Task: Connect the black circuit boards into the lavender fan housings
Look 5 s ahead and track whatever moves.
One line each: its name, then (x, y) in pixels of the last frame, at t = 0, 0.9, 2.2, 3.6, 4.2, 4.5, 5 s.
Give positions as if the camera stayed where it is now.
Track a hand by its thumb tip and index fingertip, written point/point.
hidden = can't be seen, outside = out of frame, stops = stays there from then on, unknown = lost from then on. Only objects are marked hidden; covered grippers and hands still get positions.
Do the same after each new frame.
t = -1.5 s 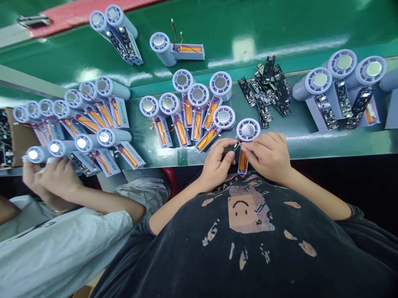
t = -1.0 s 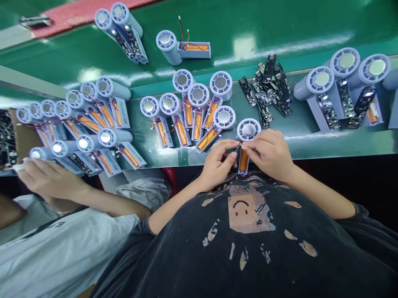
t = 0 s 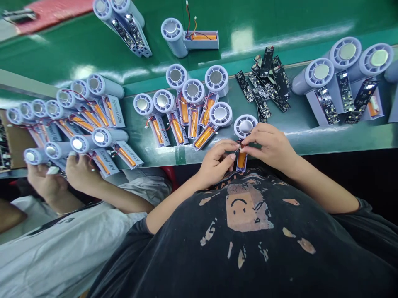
lavender fan housing with orange battery: (244, 142) (245, 143) (251, 131) hidden (247, 141) (246, 141) (247, 138)
black circuit board: (239, 149) (261, 158) (249, 155) (247, 159) (258, 158) (257, 160) (262, 167)
lavender fan housing with loose wires: (188, 37) (188, 37) (214, 21) (170, 128) (173, 130) stops
left hand: (235, 155)/(240, 150) (241, 161)/(250, 139) (242, 145)/(254, 140) (242, 146)/(253, 139) (238, 149)/(252, 141) (238, 150)/(247, 138) (244, 145)/(245, 148)
right hand: (240, 148)/(242, 147) (257, 150)/(250, 152) (236, 49)/(238, 21) (205, 109)/(204, 102) (250, 152)/(253, 155) (249, 154)/(250, 157) (254, 162)/(255, 166)

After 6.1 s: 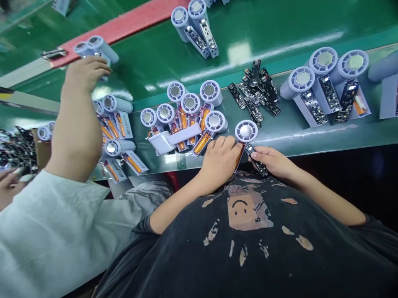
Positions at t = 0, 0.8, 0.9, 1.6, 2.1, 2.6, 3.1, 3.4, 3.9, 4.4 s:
lavender fan housing with orange battery: (243, 142) (239, 146) (239, 146) (239, 147) (244, 151) (248, 150) stops
left hand: (238, 150)/(239, 147) (232, 154)/(242, 145) (234, 154)/(242, 146) (233, 155)/(237, 148) (235, 145)/(252, 134) (239, 145)/(250, 134) (239, 146)/(251, 135) stops
right hand: (248, 154)/(251, 162) (247, 154)/(250, 161) (246, 157)/(250, 164) (245, 155)/(247, 162) (249, 154)/(252, 162) (254, 154)/(260, 162) stops

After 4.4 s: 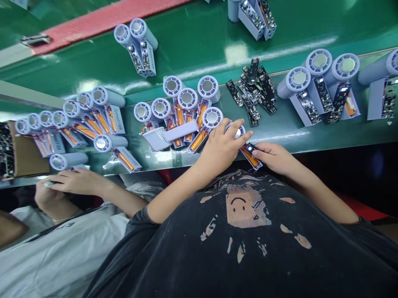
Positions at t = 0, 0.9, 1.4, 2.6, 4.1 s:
left hand: (235, 144)/(250, 133) (236, 142)/(251, 132) (236, 142)/(250, 132) (248, 152)/(250, 141) (249, 151)/(253, 139)
right hand: (251, 152)/(258, 160) (251, 151)/(258, 159) (251, 152)/(257, 159) (257, 149)/(254, 140) (261, 156)/(260, 143)

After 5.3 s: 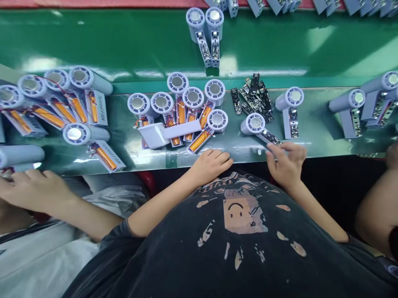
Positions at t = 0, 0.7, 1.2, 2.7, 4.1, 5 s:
lavender fan housing with orange battery: (259, 130) (258, 130) (292, 111) stops
black circuit board: (271, 138) (268, 138) (294, 124) stops
lavender fan housing with circuit board: (290, 111) (290, 111) (290, 111) (326, 101) (319, 114) (334, 107)
left hand: (225, 162)/(228, 161) (224, 165)/(227, 162) (225, 165)/(227, 161) (221, 164)/(224, 162) (219, 165)/(224, 163) (177, 133)/(175, 124)
right hand: (267, 150)/(266, 143) (270, 139)/(269, 142) (272, 129)/(270, 124) (327, 110)/(333, 97) (322, 122)/(323, 117) (225, 160)/(218, 159)

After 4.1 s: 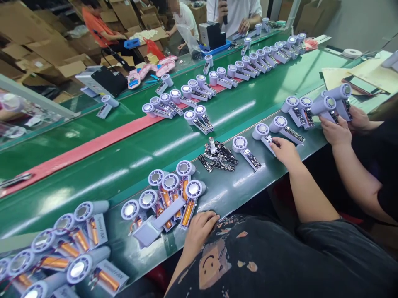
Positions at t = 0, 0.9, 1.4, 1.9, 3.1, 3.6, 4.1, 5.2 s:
lavender fan housing with loose wires: (159, 223) (157, 218) (123, 273) (104, 273) (206, 202) (197, 201) stops
lavender fan housing with orange battery: (192, 201) (192, 201) (192, 201) (192, 196) (222, 192) (199, 197) stops
black circuit board: hidden hidden hidden hidden hidden (227, 163) (190, 218) (196, 203)
left hand: (214, 222)/(219, 216) (163, 217)/(159, 210) (141, 279)/(112, 274) (126, 270)/(103, 267) (202, 213)/(208, 210) (192, 219)/(196, 210) (202, 226)/(205, 205) (199, 205)/(197, 204)
right hand: (270, 143)/(270, 139) (213, 217)/(209, 218) (216, 203)/(210, 202) (188, 235)/(177, 216) (230, 196)/(234, 192) (226, 166)/(225, 161) (206, 209)/(201, 208) (211, 228)/(209, 224)

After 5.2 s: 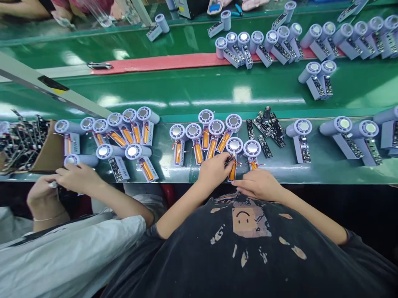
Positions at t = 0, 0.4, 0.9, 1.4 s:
black circuit board: (228, 161) (223, 161) (213, 161) (216, 163)
left hand: (230, 164)/(228, 162) (230, 163)/(228, 168) (230, 164)/(226, 169) (216, 166)/(219, 168)
right hand: (238, 187)/(233, 183) (233, 170)/(230, 168) (229, 164)/(228, 167) (229, 164)/(228, 167)

